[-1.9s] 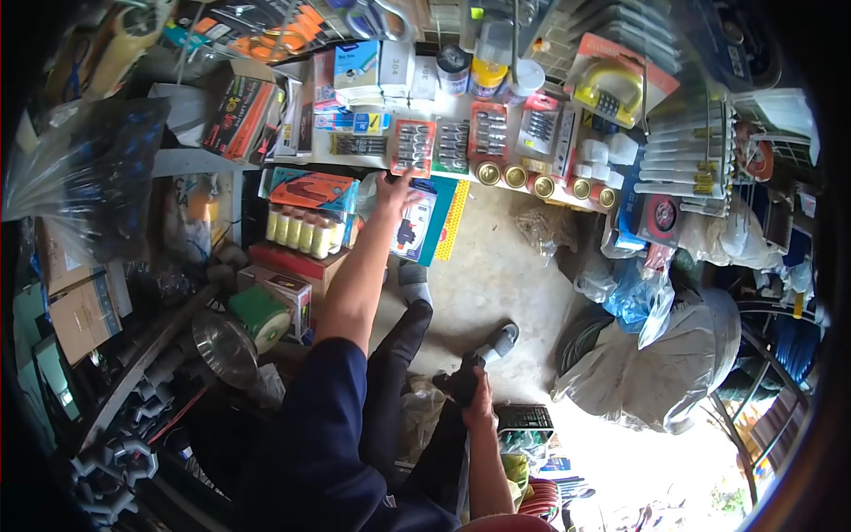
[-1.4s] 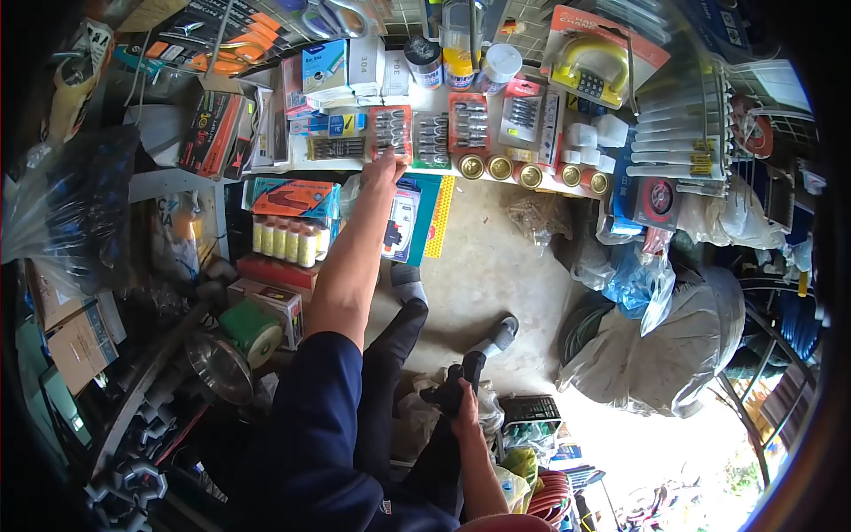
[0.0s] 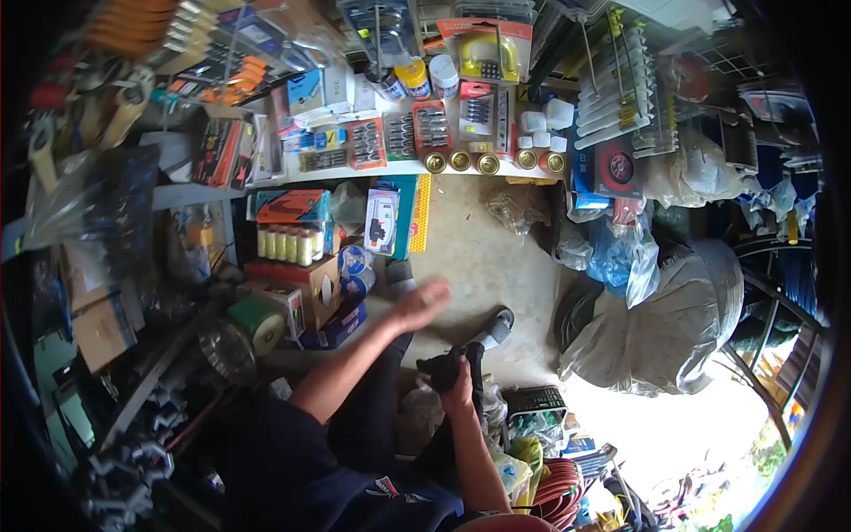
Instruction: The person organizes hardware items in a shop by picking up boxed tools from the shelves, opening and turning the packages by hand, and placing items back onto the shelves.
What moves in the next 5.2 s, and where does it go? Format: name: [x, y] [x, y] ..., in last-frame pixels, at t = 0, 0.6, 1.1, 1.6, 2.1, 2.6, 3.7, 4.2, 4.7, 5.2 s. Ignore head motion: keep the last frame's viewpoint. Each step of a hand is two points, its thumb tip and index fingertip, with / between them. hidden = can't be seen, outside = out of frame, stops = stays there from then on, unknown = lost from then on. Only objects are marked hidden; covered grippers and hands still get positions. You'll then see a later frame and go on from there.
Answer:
black cloth: [440, 370] [477, 383] [457, 365] [401, 353] [418, 354] [469, 424] outside outside outside outside
small white cardboard box: [338, 86] [338, 86] [338, 86] [346, 93] [355, 101] [452, 370] outside [539, 527] outside outside
left hand: [447, 301]/[448, 286] [485, 360]/[480, 367] [386, 213]/[371, 183] [361, 105]/[340, 79] [363, 125]/[349, 96] [451, 411]/[441, 366] outside outside outside outside
right hand: [462, 359]/[447, 354] [497, 362]/[476, 348] [484, 351]/[460, 346] [424, 341]/[406, 338] [446, 338]/[423, 335] [477, 397]/[463, 372] outside outside outside outside

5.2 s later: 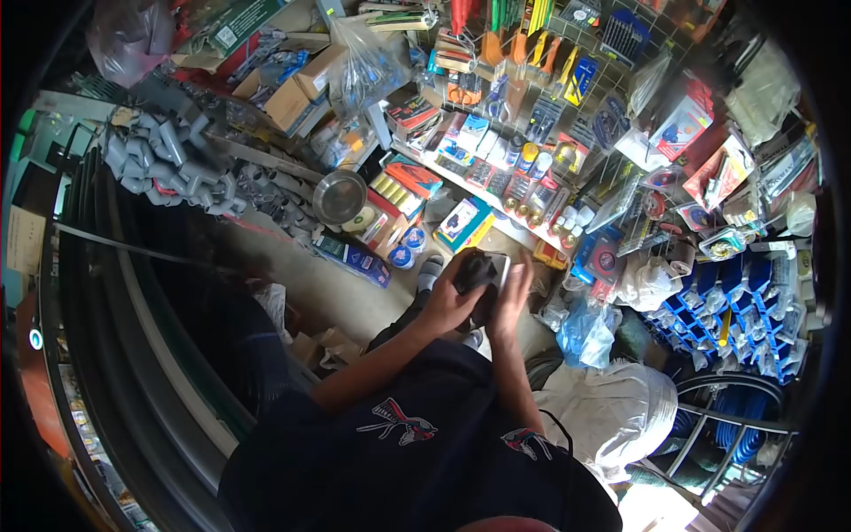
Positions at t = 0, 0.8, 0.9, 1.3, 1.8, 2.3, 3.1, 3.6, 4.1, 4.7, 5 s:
black cloth: [475, 275] [472, 254] [471, 257] [457, 266] [468, 208] [475, 194] [442, 267] [432, 262] [480, 238] [476, 266] [480, 259]
small white cardboard box: [499, 277] [495, 269] [496, 266] [500, 256] [489, 201] [494, 195] [486, 268] [461, 216] stops
left hand: [484, 282]/[476, 250] [487, 263]/[475, 237] [483, 270]/[475, 249] [468, 275]/[466, 269] [479, 210]/[477, 211] [481, 198]/[477, 198] [451, 271]/[447, 273] [442, 265]/[439, 267] [483, 219]/[477, 220] [506, 167]/[503, 154] [504, 160]/[498, 154]
right hand: [521, 265]/[520, 249] [513, 257]/[509, 243] [515, 258]/[512, 246] [523, 248]/[523, 244] [496, 211]/[509, 218] [486, 244]/[492, 255] [489, 270]/[489, 274] [463, 215]/[474, 215] [496, 235]/[483, 232] [490, 264]/[480, 264] [494, 256]/[485, 258]

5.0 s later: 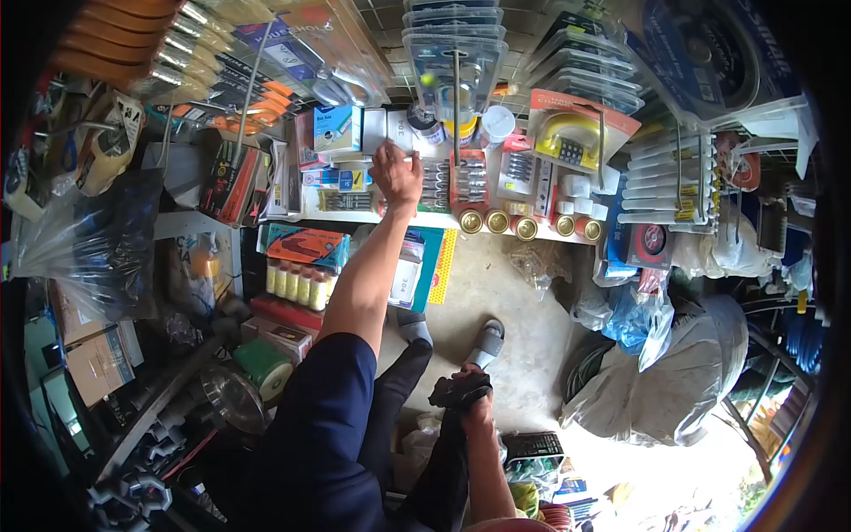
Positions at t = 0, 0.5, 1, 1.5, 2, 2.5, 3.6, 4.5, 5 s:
black cloth: [460, 390] [477, 398] [514, 448] outside hidden hidden [423, 404] [374, 368] [356, 394]
small white cardboard box: [400, 130] [401, 139] [474, 336] outside hidden hidden [422, 360] [405, 290] [405, 290]
left hand: [419, 155]/[401, 151] [415, 157]/[383, 146] [456, 385]/[435, 352] outside unknown
right hand: [481, 387]/[467, 366] [494, 388]/[485, 371] [519, 434]/[514, 392] outside unknown

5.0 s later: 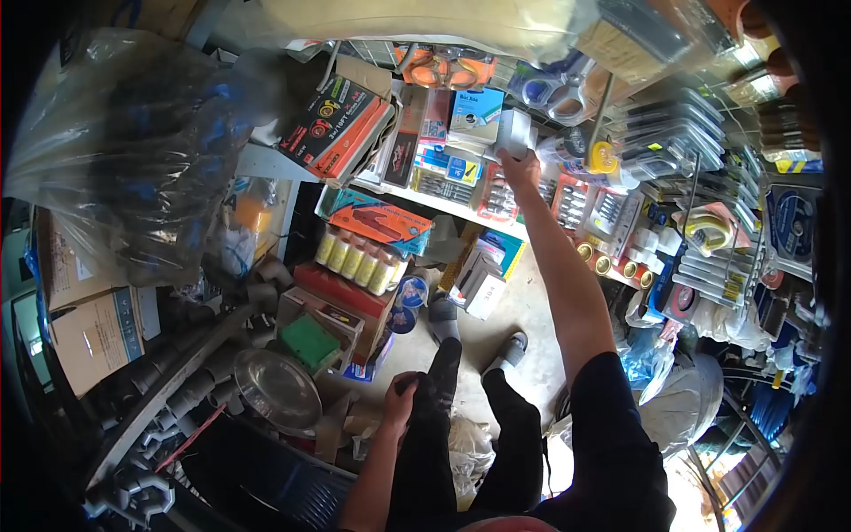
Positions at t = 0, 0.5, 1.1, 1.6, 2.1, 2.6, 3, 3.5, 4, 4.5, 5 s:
black cloth: [418, 394] [496, 376] [643, 488] outside outside outside outside outside outside outside [580, 457]
small white cardboard box: [513, 134] [553, 365] [642, 470] outside outside outside outside outside outside [631, 531] [562, 450]
left hand: [415, 381]/[412, 375] [510, 383]/[501, 355] [612, 513]/[646, 499] outside/[650, 519] outside outside outside outside outside outside/[615, 529] [585, 462]/[584, 452]
right hand: [498, 153]/[519, 153] [564, 397]/[564, 338] [639, 482]/[626, 452] outside outside unknown

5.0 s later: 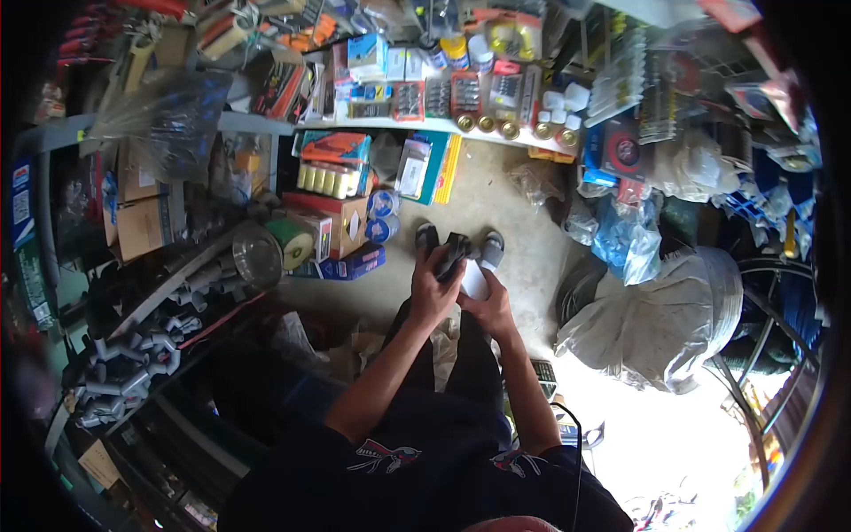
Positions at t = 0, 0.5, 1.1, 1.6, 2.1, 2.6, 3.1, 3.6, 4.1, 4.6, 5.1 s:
black cloth: [452, 254] [414, 227] [410, 219] [414, 255] [428, 235] [447, 250] [496, 244] [486, 242] [479, 235] [465, 232] [552, 333]
small white cardboard box: [472, 279] [456, 254] [446, 244] [411, 228] [410, 197] [409, 173] stops
small white cardboard box: [396, 64] [396, 64] [396, 64] [396, 64] [396, 64] [396, 64] [396, 64] [398, 59] [407, 65] [481, 209] [610, 313]
left hand: [463, 263]/[455, 249] [411, 219]/[408, 211] [429, 232]/[408, 195] [387, 209]/[388, 188] [406, 183]/[398, 171] [404, 162]/[400, 148] [411, 89]/[403, 78] [428, 72]/[405, 58] [408, 68]/[396, 65] [472, 237]/[468, 192] [541, 339]/[558, 302]
right hand: [457, 297]/[471, 266] [452, 253]/[449, 247] [454, 233]/[434, 224] [409, 258]/[418, 242] [416, 237]/[434, 220] [443, 248]/[453, 250] [497, 234]/[507, 234] [486, 233]/[495, 231] [492, 219]/[488, 226] [480, 208]/[482, 200] [625, 310]/[634, 283]

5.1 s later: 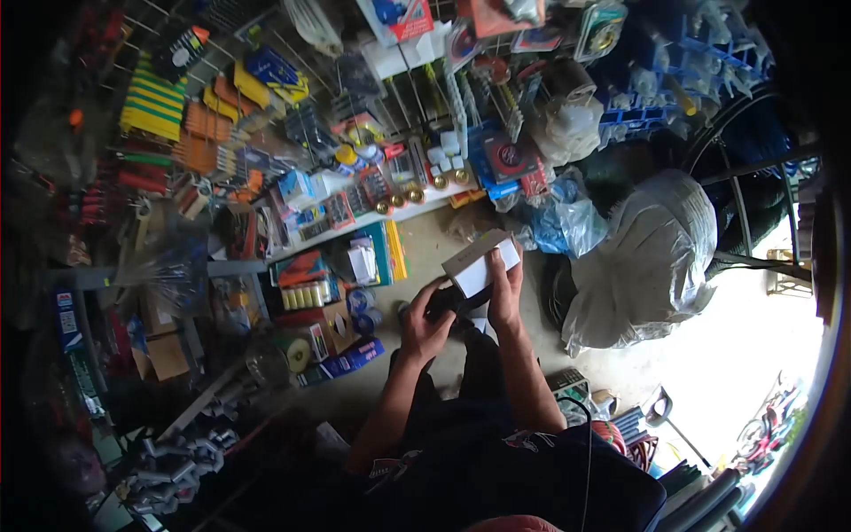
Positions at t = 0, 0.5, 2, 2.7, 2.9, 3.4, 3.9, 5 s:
black cloth: [452, 301] [488, 319] [401, 336] [353, 310] [389, 329] [323, 318] [315, 333] [315, 336]
small white cardboard box: [481, 262] [478, 335] [472, 343] [417, 309] [452, 308] [398, 348] [395, 371] [395, 369]
left hand: [447, 309]/[440, 277] [495, 337]/[495, 278] [376, 345]/[369, 285] [393, 321]/[357, 283] [404, 355]/[376, 319] [357, 326]/[318, 281] [369, 357]/[319, 293] [359, 348]/[314, 300]
right hand: [494, 254]/[499, 235] [493, 279]/[461, 250] [547, 293]/[456, 268] [435, 315]/[451, 246] [452, 288]/[466, 235] [380, 350]/[406, 293] [370, 390]/[388, 318] [391, 386]/[392, 348]

